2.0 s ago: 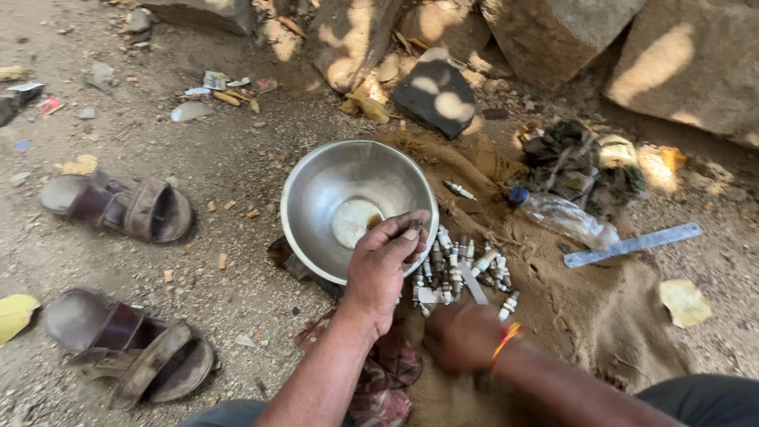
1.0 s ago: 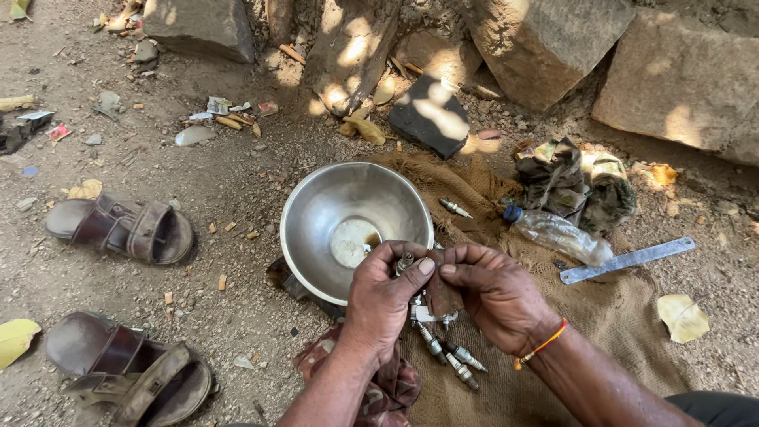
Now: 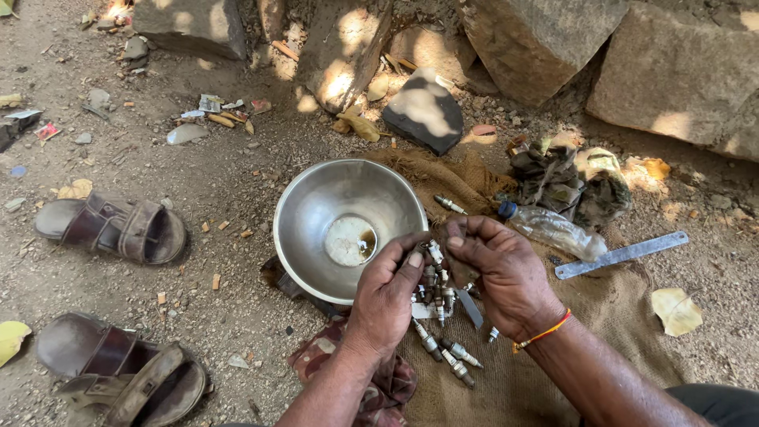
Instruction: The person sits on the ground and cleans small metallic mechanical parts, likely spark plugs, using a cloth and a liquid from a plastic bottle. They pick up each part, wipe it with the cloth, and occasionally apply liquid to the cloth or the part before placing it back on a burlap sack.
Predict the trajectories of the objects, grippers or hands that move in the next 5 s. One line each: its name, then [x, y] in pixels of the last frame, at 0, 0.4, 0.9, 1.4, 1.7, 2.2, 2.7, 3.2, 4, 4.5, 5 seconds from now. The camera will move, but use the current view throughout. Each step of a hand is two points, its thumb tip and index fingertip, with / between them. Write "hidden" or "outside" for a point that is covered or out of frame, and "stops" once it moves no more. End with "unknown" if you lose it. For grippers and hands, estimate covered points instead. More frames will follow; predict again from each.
dirty metal spark plug: [415, 251] [415, 270] [427, 275] [420, 267] [431, 279] [426, 269] [423, 262] [399, 245] [357, 252] [400, 271] [402, 271]
small piece of brown sandpaper: [460, 257] [446, 260] [472, 244] [452, 253] [469, 250] [465, 251] [442, 261] [438, 269] [436, 272] [449, 269] [440, 276]
left hand: [421, 255]/[426, 239] [429, 269]/[429, 260] [439, 277]/[435, 264] [434, 266]/[437, 252] [447, 279]/[451, 267] [439, 268]/[447, 261] [416, 263]/[430, 264] [399, 245]/[409, 241] [350, 237]/[359, 238] [426, 272]/[417, 262] [427, 270]/[416, 262]
right hand: [456, 238]/[452, 231] [437, 257]/[438, 250] [464, 230]/[463, 229] [444, 249]/[449, 241] [463, 220]/[459, 222] [464, 226]/[461, 231] [440, 252]/[439, 248] [433, 275]/[438, 272] [431, 276]/[438, 269] [450, 248]/[456, 232] [444, 260]/[445, 237]

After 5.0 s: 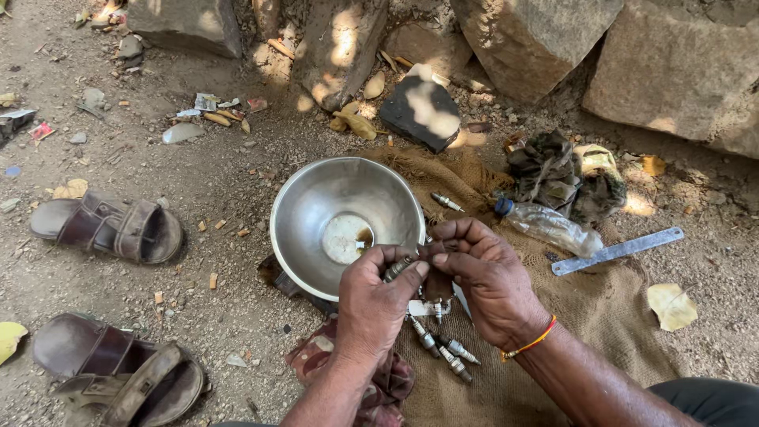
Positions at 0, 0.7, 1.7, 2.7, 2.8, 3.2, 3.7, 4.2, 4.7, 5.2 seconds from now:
dirty metal spark plug: [398, 268] [387, 260] [403, 265] [408, 260] [412, 263] [414, 268] [410, 270] [413, 272] [411, 269] [415, 259]
small piece of brown sandpaper: [436, 273] [416, 269] [428, 278] [445, 268] [446, 268] [448, 272] [448, 271] [451, 277] stops
left hand: [423, 267]/[412, 259] [411, 258]/[403, 251] [421, 268]/[421, 256] [414, 262]/[416, 248] [418, 265]/[420, 251] [423, 267]/[422, 257] [428, 267]/[424, 258] [430, 271]/[427, 265] [425, 267]/[420, 258] [419, 261]/[420, 255]
right hand: [440, 257]/[441, 234] [432, 261]/[429, 241] [436, 256]/[430, 234] [449, 243]/[448, 230] [444, 241]/[443, 233] [439, 248]/[435, 242] [439, 247]/[438, 244] [440, 252]/[438, 250] [437, 257]/[435, 255] [439, 250]/[439, 250]

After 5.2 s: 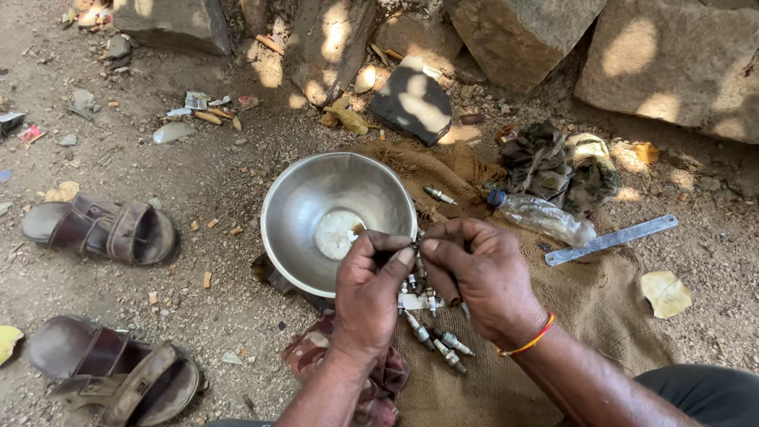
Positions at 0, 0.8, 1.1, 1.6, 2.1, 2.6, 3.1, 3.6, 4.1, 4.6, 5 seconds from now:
dirty metal spark plug: [403, 253] [408, 260] [403, 259] [405, 260] [406, 256] [410, 260] [409, 270] [407, 271] [394, 255] [389, 251] [407, 261]
small piece of brown sandpaper: [439, 270] [440, 264] [442, 257] [444, 255] [441, 256] [442, 256] [443, 256] [440, 257] [429, 268] [443, 256] [442, 254]
left hand: [408, 255]/[409, 248] [416, 260]/[414, 249] [412, 261]/[410, 247] [412, 259]/[412, 250] [411, 258]/[413, 246] [419, 264]/[416, 253] [428, 266]/[423, 254] [425, 268]/[420, 258] [403, 251]/[402, 238] [395, 253]/[401, 235] [419, 262]/[418, 247]
right hand: [428, 243]/[427, 243] [431, 238]/[429, 228] [436, 235]/[434, 223] [438, 232]/[435, 221] [435, 234]/[433, 222] [435, 234]/[432, 226] [432, 236]/[432, 228] [435, 237]/[434, 228] [426, 243]/[426, 237] [442, 225]/[437, 223] [435, 227]/[433, 227]

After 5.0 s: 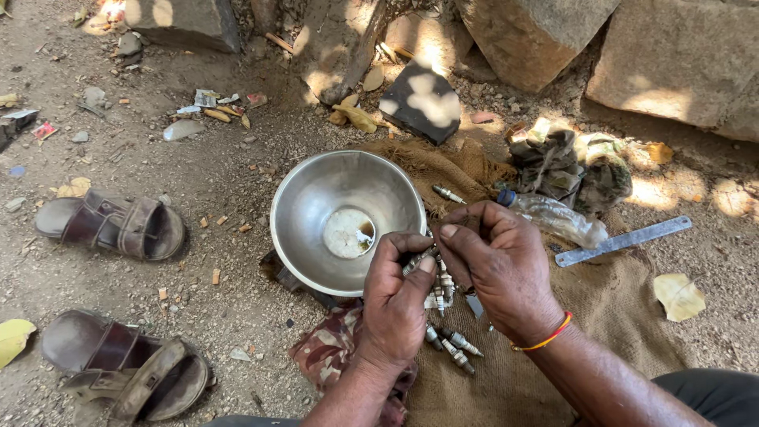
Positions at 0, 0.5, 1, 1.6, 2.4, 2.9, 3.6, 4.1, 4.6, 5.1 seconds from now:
dirty metal spark plug: [419, 260] [420, 267] [414, 271] [419, 262] [403, 259] [400, 246] [393, 262] [402, 266] [387, 250] [413, 251]
small piece of brown sandpaper: [454, 254] [449, 256] [449, 254] [462, 239] [421, 264] [469, 235] [456, 238] [425, 264] [439, 252] [444, 232]
left hand: [430, 262]/[429, 246] [431, 269]/[426, 252] [430, 263]/[430, 253] [436, 258]/[436, 245] [408, 255]/[428, 246] [390, 255]/[408, 241] [400, 254]/[407, 245] [410, 265]/[412, 254] [382, 239]/[388, 236] [417, 256]/[424, 249]
right hand: [447, 227]/[445, 226] [447, 237]/[451, 234] [438, 236]/[441, 234] [459, 219]/[456, 215] [425, 269]/[410, 252] [471, 233]/[456, 218] [461, 237]/[455, 227] [437, 265]/[427, 253] [446, 245]/[441, 234] [441, 241]/[438, 225]

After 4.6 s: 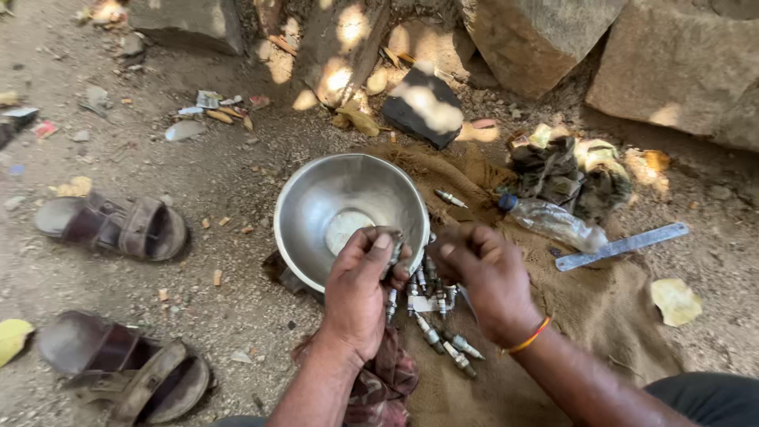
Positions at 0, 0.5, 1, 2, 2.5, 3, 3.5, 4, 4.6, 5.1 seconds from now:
dirty metal spark plug: [393, 251] [417, 253] [412, 256] [419, 248] [407, 254] [409, 259] [409, 270] [418, 250] [392, 258] [402, 243]
small piece of brown sandpaper: [442, 255] [449, 235] [431, 252] [451, 232] [421, 264] [421, 265] [424, 271] [437, 238] [434, 258] [451, 234]
left hand: [388, 241]/[393, 238] [422, 258]/[429, 252] [416, 254]/[425, 248] [413, 249]/[425, 244] [405, 254]/[416, 247] [409, 250]/[426, 254] [406, 267]/[418, 254] [413, 256]/[424, 250] [390, 239]/[410, 251] [411, 247]/[413, 231]
right hand: [450, 248]/[444, 237] [446, 243]/[443, 227] [436, 261]/[427, 247] [456, 235]/[452, 223] [430, 273]/[416, 260] [427, 276]/[417, 260] [427, 271]/[417, 258] [443, 243]/[440, 234] [439, 269]/[431, 266] [447, 229]/[451, 232]

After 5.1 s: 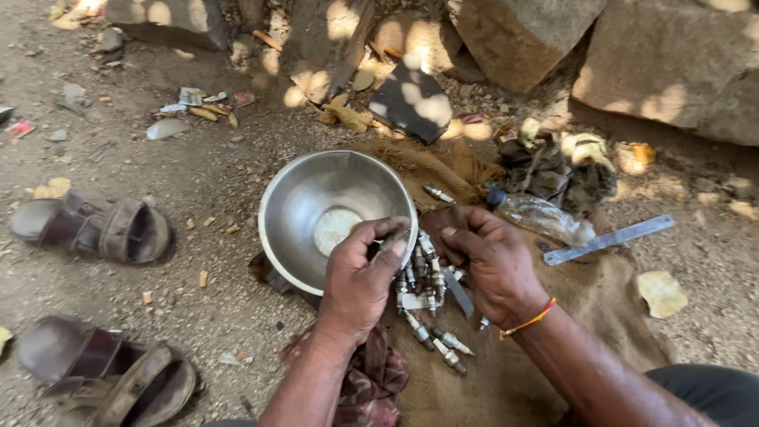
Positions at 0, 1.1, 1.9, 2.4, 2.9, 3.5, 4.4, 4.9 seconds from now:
dirty metal spark plug: [394, 240] [393, 244] [414, 262] [413, 264] [393, 242] [417, 261] [441, 266] [421, 269]
small piece of brown sandpaper: [444, 230] [433, 234] [424, 247] [428, 247] [451, 233] [433, 246] [446, 245] [436, 245]
left hand: [403, 244]/[405, 228] [396, 244]/[403, 242] [418, 269]/[427, 271] [412, 266]/[419, 259] [395, 247]/[403, 235] [428, 262]/[431, 249] [449, 271]/[456, 259] [435, 264]/[433, 249]
right hand: [440, 225]/[444, 227] [440, 244]/[443, 238] [438, 250]/[431, 238] [441, 250]/[439, 240] [452, 225]/[444, 222] [430, 248]/[437, 259] [443, 226]/[445, 234] [433, 244]/[435, 249]

